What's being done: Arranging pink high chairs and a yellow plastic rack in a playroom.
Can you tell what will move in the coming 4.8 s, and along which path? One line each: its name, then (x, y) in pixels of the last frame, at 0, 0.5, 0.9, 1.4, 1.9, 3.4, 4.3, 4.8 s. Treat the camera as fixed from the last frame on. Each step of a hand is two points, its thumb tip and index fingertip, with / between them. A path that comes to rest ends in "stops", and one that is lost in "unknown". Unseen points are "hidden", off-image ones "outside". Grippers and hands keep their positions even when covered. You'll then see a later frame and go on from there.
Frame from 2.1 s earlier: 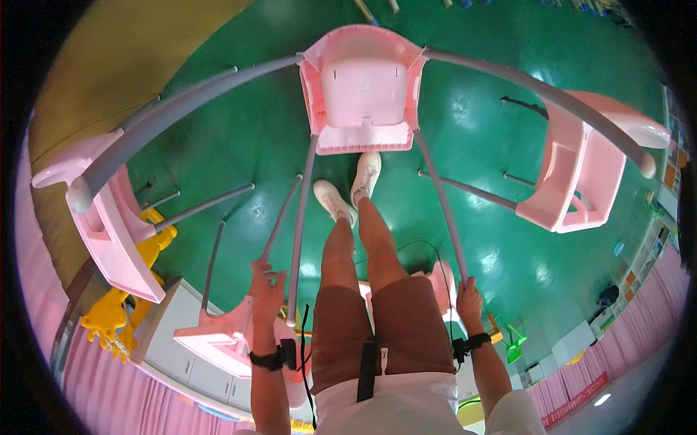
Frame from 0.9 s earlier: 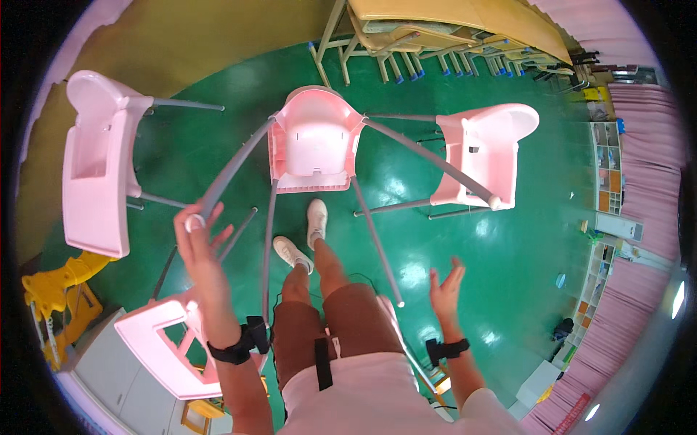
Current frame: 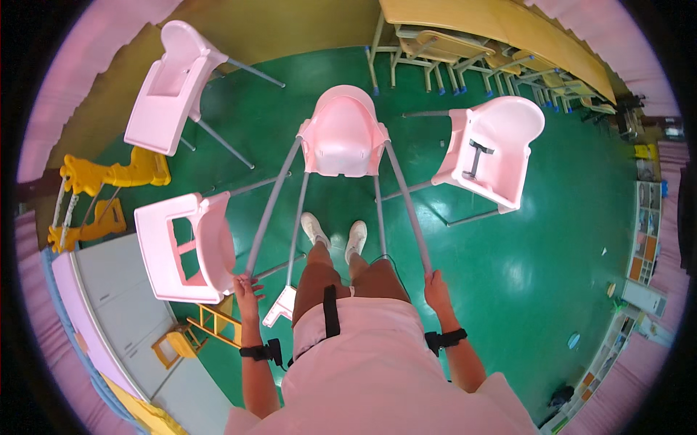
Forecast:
pink high chair with tray: (344, 139) (334, 159) (340, 171) (334, 175) (336, 172) (334, 161) (340, 217) (336, 220)
left hand: (245, 277)/(247, 275) (279, 317)/(270, 315) (295, 326)/(289, 323) (292, 306)/(277, 302) (300, 225)/(282, 222) (254, 217)/(258, 206) unknown
right hand: (427, 271)/(432, 275) (406, 306)/(413, 308) (411, 316)/(413, 317) (393, 216)/(399, 213) (379, 187)/(391, 185) (408, 203)/(403, 191) (403, 252)/(396, 245) (424, 273)/(423, 272)

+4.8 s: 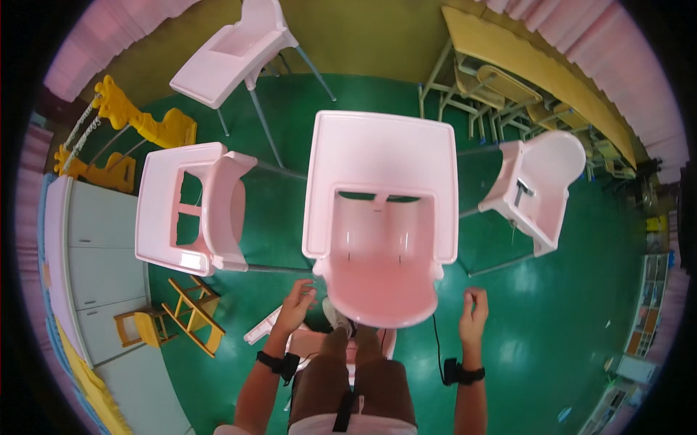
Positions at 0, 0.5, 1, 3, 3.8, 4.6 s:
pink high chair with tray: (379, 217) (379, 217) (379, 217) (392, 171) (342, 186) (379, 190)
left hand: (310, 288)/(311, 281) (283, 307)/(290, 313) (322, 314)/(318, 312) (326, 167)/(337, 178) (233, 178)/(241, 178) (289, 217)/(295, 206)
right hand: (469, 293)/(467, 292) (467, 311)/(469, 311) (515, 290)/(516, 291) (442, 292)/(442, 286) (422, 320)/(426, 314) (442, 306)/(438, 306)

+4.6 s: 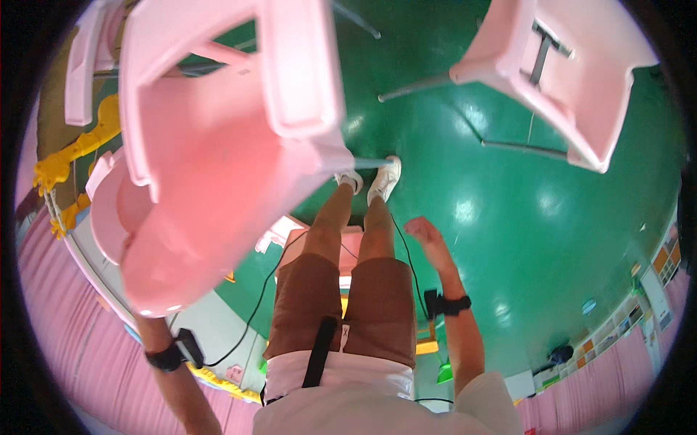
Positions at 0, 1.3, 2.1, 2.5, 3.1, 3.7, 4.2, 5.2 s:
pink high chair with tray: (223, 125) (182, 44) outside outside hidden hidden outside outside
left hand: (129, 259)/(135, 231) (143, 153)/(165, 136) (124, 70)/(148, 62) (127, 44)/(149, 38) outside outside (216, 8)/(210, 7) outside
right hand: (412, 227)/(408, 225) (218, 139)/(237, 144) outside outside unknown

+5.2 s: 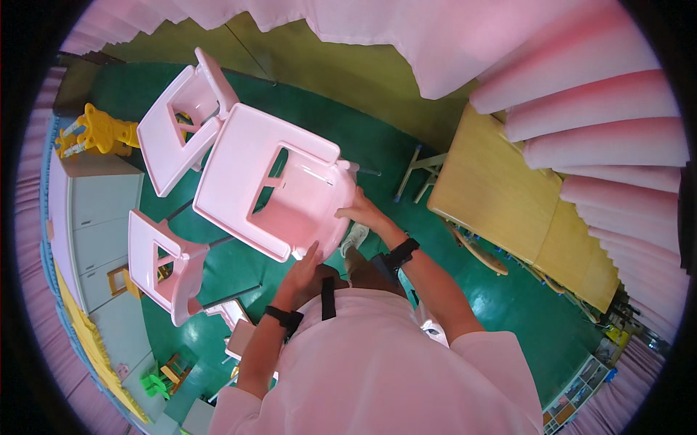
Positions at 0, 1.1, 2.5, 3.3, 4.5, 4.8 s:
pink high chair with tray: (278, 187) (294, 140) (305, 157) (307, 166) (340, 157) (347, 156)
left hand: (320, 254)/(312, 239) (310, 170)/(309, 149) (243, 223)/(240, 228) (267, 249)/(266, 257) (258, 191)/(247, 185) (262, 189)/(251, 181)
right hand: (336, 209)/(341, 174) (356, 149)/(372, 134) (376, 150)/(386, 127) (373, 124)/(379, 108) (363, 222)/(365, 225) (365, 229)/(371, 229)

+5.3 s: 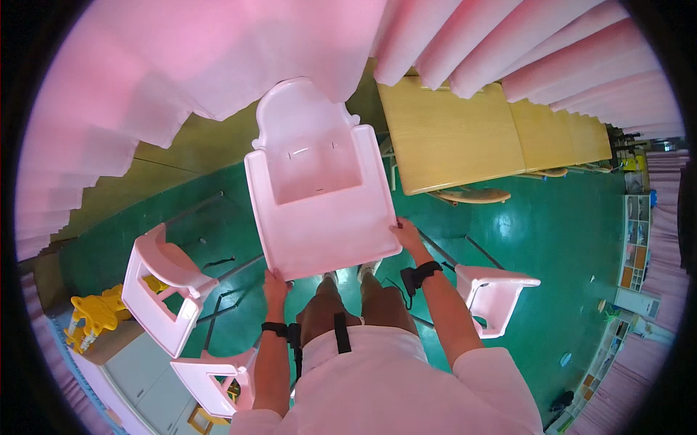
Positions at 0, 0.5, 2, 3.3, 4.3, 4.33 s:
pink high chair with tray: (318, 187) (310, 191) (298, 193) stops
pink high chair with tray and grey strap: (163, 289) (163, 289) (163, 289) (170, 283) (164, 249) (163, 249)
pink high chair with tray: (218, 386) (218, 386) (218, 386) (210, 396) (191, 395) (192, 396)
left hand: (279, 268)/(273, 269) (279, 277)/(271, 266) (291, 396)/(283, 402) (249, 407)/(241, 409) (201, 373)/(194, 376) (199, 368)/(193, 371)
right hand: (389, 224)/(391, 219) (382, 226)/(389, 229) (283, 338)/(285, 333) (193, 253)/(199, 234) (182, 189)/(188, 178) (182, 189)/(188, 179)

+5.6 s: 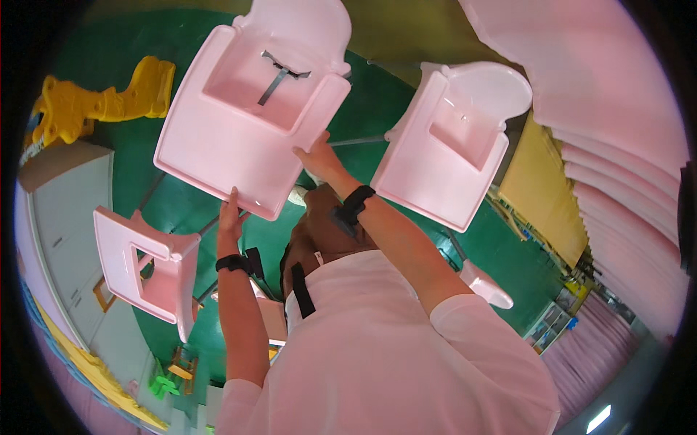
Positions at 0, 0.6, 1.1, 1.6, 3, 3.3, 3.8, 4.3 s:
pink high chair with tray and grey strap: (256, 103) (286, 74) (289, 67) (297, 39) stops
pink high chair with tray: (147, 270) (147, 270) (147, 270) (147, 270) (124, 297) (103, 290) (82, 270) (62, 266)
left hand: (233, 184)/(239, 189) (260, 150)/(266, 155) (269, 138)/(276, 145) (262, 203)/(261, 205) (168, 297)/(160, 304) (137, 286)/(130, 294) (113, 280)/(110, 289) (73, 189)/(67, 195)
right hand: (296, 145)/(321, 125) (330, 109)/(356, 89) (337, 101)/(361, 85) (303, 149)/(311, 154) (187, 244)/(194, 237) (171, 217)/(179, 214) (115, 143)/(123, 142) unknown

